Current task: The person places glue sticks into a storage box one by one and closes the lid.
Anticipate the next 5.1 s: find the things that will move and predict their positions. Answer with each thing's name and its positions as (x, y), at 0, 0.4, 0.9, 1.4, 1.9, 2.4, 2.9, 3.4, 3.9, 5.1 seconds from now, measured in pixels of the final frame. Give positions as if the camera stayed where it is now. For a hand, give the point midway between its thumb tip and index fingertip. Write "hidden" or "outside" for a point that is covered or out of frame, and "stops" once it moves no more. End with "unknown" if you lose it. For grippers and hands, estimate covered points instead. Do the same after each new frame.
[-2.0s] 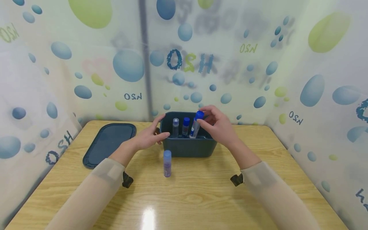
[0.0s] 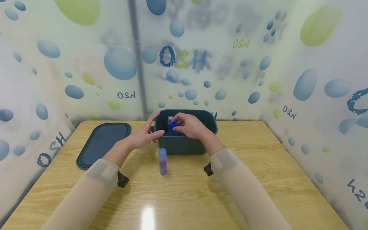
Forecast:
purple glue stick with light blue cap: (163, 162) (163, 162) (163, 162) (163, 162) (163, 162) (163, 162) (163, 162) (164, 162) (176, 151) (193, 120)
right hand: (169, 126) (169, 126) (169, 123) (171, 123) (167, 140) (160, 153) (158, 155) (160, 154) (174, 143) (191, 110)

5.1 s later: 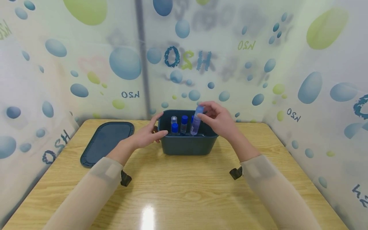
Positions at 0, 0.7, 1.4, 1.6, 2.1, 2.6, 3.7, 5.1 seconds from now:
purple glue stick with light blue cap: (197, 121) (188, 125) (187, 129) stops
left hand: (162, 122) (162, 122) (162, 122) (162, 122) (162, 122) (162, 122) (162, 122) (151, 119)
right hand: (195, 110) (185, 117) (183, 125) (183, 126) (183, 127) (184, 123) (214, 123) (213, 125)

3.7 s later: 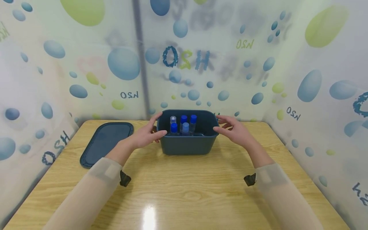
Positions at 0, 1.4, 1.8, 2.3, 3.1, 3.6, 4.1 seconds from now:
left hand: (161, 122) (150, 119) (122, 134) (87, 148) (82, 153) (80, 152) (80, 147)

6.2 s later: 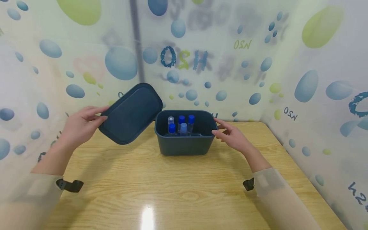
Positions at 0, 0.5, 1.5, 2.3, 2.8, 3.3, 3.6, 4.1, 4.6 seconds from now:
dark blue storage box lid: (131, 114) (144, 102) (180, 97) (186, 106) (186, 110) (187, 116) (186, 119) (186, 122) (186, 122)
left hand: (104, 112) (121, 100) (158, 94) (167, 102) (164, 112) (163, 124) (162, 131) (162, 135) (162, 138)
right hand: (210, 125) (216, 116) (210, 98) (211, 103) (212, 111) (211, 122) (210, 129) (210, 135) (210, 136)

